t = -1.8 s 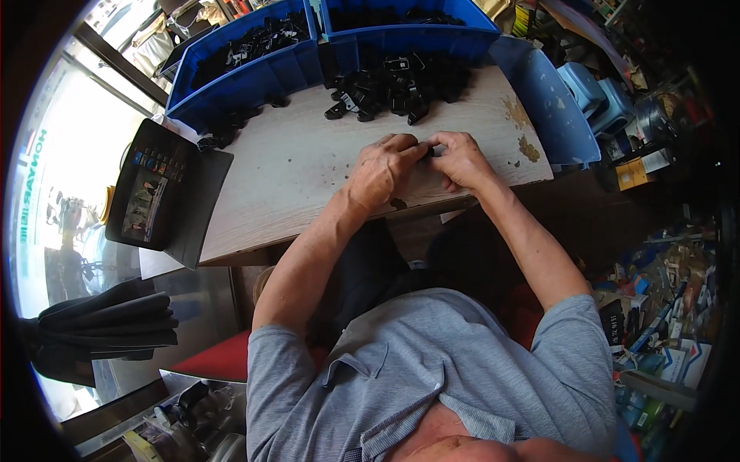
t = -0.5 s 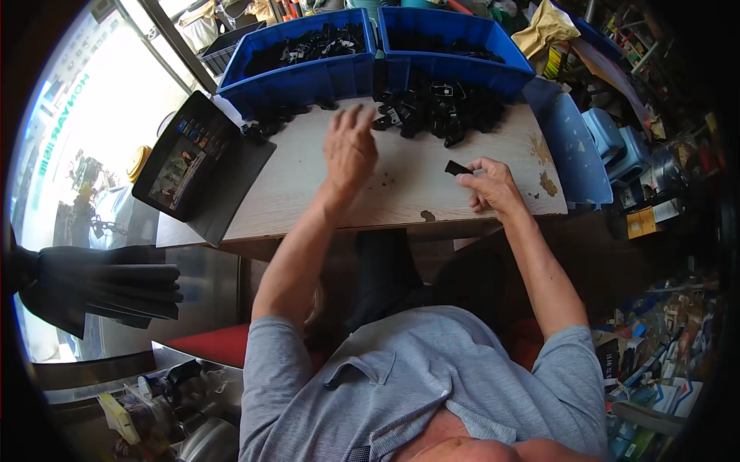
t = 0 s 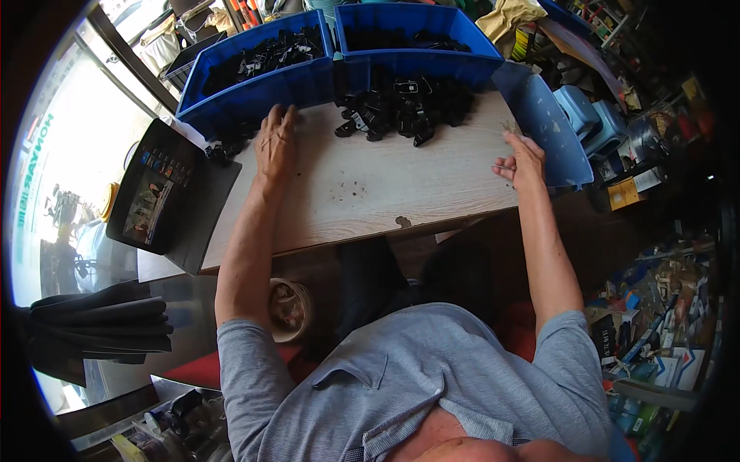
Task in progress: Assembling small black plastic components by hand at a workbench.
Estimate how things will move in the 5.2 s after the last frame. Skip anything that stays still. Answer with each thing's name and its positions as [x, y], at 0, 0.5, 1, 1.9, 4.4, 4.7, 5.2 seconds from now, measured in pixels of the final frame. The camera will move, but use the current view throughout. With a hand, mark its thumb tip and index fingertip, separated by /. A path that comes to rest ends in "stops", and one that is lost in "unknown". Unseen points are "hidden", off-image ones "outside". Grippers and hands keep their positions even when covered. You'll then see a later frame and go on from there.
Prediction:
black plastic housing: [423, 136] [421, 137] [413, 139] [400, 159] [401, 159] [401, 158] [490, 125]
small black plastic insert: [296, 120] [304, 124] [308, 125] [384, 152] hidden hidden hidden
small black plastic insert: hidden hidden hidden hidden [262, 161] [258, 164] [298, 168]
left hand: [287, 130]/[293, 113] [291, 126]/[299, 111] [300, 137]/[306, 119] [381, 161]/[376, 147] [264, 171]/[260, 152] [260, 166]/[256, 154] [296, 173]/[294, 158]
right hand: [501, 132]/[504, 135] [426, 142]/[429, 126] [420, 145]/[424, 131] [403, 163]/[410, 170] [404, 168]/[412, 159] [404, 165]/[411, 158] [493, 129]/[495, 131]

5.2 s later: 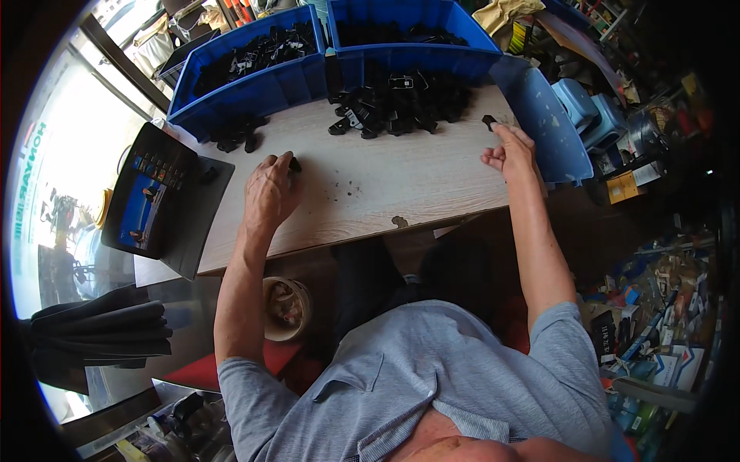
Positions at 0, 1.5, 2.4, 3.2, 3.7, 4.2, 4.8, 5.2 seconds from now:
small black plastic insert: [294, 166] [355, 155] [402, 149] hidden hidden hidden hidden hidden
small black plastic insert: [208, 176] [208, 176] [208, 176] [208, 176] [212, 175] [212, 163] [221, 152] [248, 155]
left hand: [292, 172]/[290, 156] [354, 162]/[348, 147] [394, 153]/[399, 140] [394, 169]/[403, 149] [217, 169]/[205, 164] [217, 171]/[207, 164] [223, 154]/[218, 146] [251, 166]/[244, 153]
right hand: [492, 125]/[494, 127] [415, 149]/[419, 152] [412, 157]/[410, 141] [411, 159]/[406, 146] [429, 152]/[435, 149] [480, 121]/[484, 117] [403, 132]/[408, 123] [410, 150]/[414, 147]

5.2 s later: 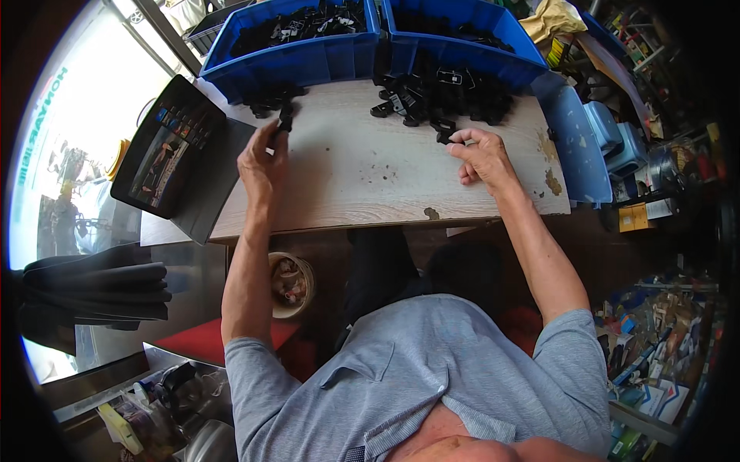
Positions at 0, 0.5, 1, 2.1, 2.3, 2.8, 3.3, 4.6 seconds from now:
small black plastic insert: [282, 124] [431, 147] hidden hidden hidden hidden hidden hidden
black plastic housing: [445, 135] [448, 154] [451, 154] [455, 159] [448, 158] [450, 145] [548, 130] hidden
small black plastic insert: [286, 112] [286, 112] [286, 112] [286, 112] [286, 112] [292, 107] [356, 130] [423, 136]
black plastic housing: hidden [443, 125] [443, 125] [443, 125] [443, 125] [443, 125] [443, 125] [430, 140]
left hand: [283, 136]/[277, 121] [420, 153]/[426, 134] [436, 150]/[451, 141] [432, 172]/[454, 149] [433, 164]/[443, 137] [293, 111]/[288, 109] [347, 143]/[350, 129] [413, 144]/[419, 128]
right hand: [448, 145]/[451, 143] [448, 163]/[451, 149] [449, 163]/[447, 152] [448, 169]/[444, 156] [447, 167]/[446, 157] [450, 153]/[454, 149] [527, 132]/[531, 130] [428, 149]/[429, 131]

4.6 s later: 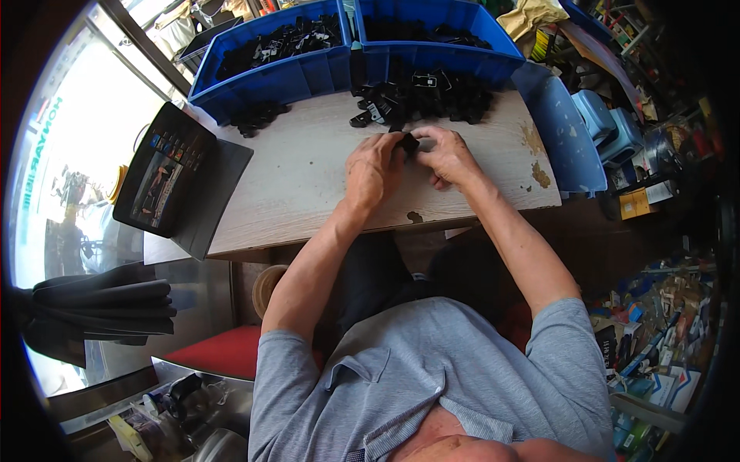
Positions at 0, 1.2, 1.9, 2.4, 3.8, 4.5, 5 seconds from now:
black plastic housing: [412, 144] [412, 154] [410, 154] [421, 145] [524, 139] stops
black plastic housing: [361, 120] [361, 120] [361, 120] [379, 126] [410, 150] [406, 148] [406, 163]
small black plastic insert: hidden hidden hidden hidden [273, 138] [290, 143] [397, 156]
left hand: [396, 150]/[400, 134] [395, 162]/[407, 149] [372, 129]/[364, 115] [380, 139]/[371, 137] [273, 143]/[270, 125] [289, 150]/[285, 144] [382, 162]/[393, 147]
right hand: [412, 154]/[412, 136] [417, 166]/[411, 152] [413, 166]/[416, 154] [420, 154]/[427, 150] [424, 153]/[436, 146] [411, 162]/[421, 157] [407, 173]/[414, 167]

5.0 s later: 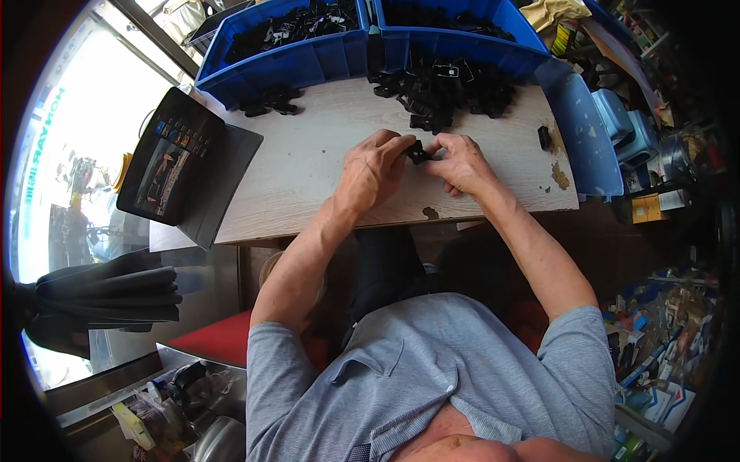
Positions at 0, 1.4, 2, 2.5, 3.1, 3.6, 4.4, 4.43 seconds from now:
black plastic housing: [545, 137] [545, 137] [545, 137] [545, 137] [557, 128] hidden hidden hidden
left hand: [396, 153]/[408, 138] [405, 162]/[417, 148] [402, 172]/[422, 151] [403, 172]/[419, 149] [415, 127]/[407, 110] [414, 140]/[411, 134] [417, 150]/[421, 140] [416, 149]/[421, 140]
right hand: [422, 165]/[429, 159] [422, 171]/[424, 158] [424, 170]/[419, 156] [422, 169]/[421, 155] [552, 129]/[554, 135] [490, 133]/[492, 132] [440, 131]/[449, 123] [441, 131]/[451, 122]

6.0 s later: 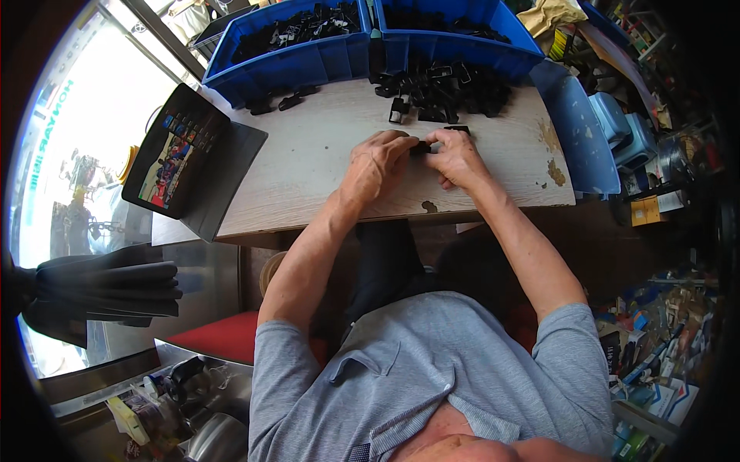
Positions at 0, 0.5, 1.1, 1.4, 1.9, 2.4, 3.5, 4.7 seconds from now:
black plastic housing: [421, 148] [425, 146] [427, 145] [426, 148] [434, 144] [546, 126] hidden hidden
black plastic housing: [457, 129] [457, 129] [457, 129] [457, 129] [457, 129] [457, 129] [431, 139] [437, 144]
small black plastic insert: [290, 102] [290, 102] [290, 102] [290, 102] [295, 103] [300, 105] [405, 132] [431, 145]
left hand: [401, 151]/[412, 139] [407, 148]/[420, 138] [403, 160]/[424, 141] [402, 162]/[420, 144] [298, 102]/[294, 86] [304, 108]/[306, 92] [402, 141]/[398, 127] [421, 151]/[433, 140]
right hand: [421, 157]/[422, 146] [426, 158]/[422, 143] [428, 159]/[420, 144] [424, 159]/[420, 147] [437, 151]/[443, 146] [533, 129]/[537, 129] [438, 152]/[440, 142] [441, 157]/[437, 144]

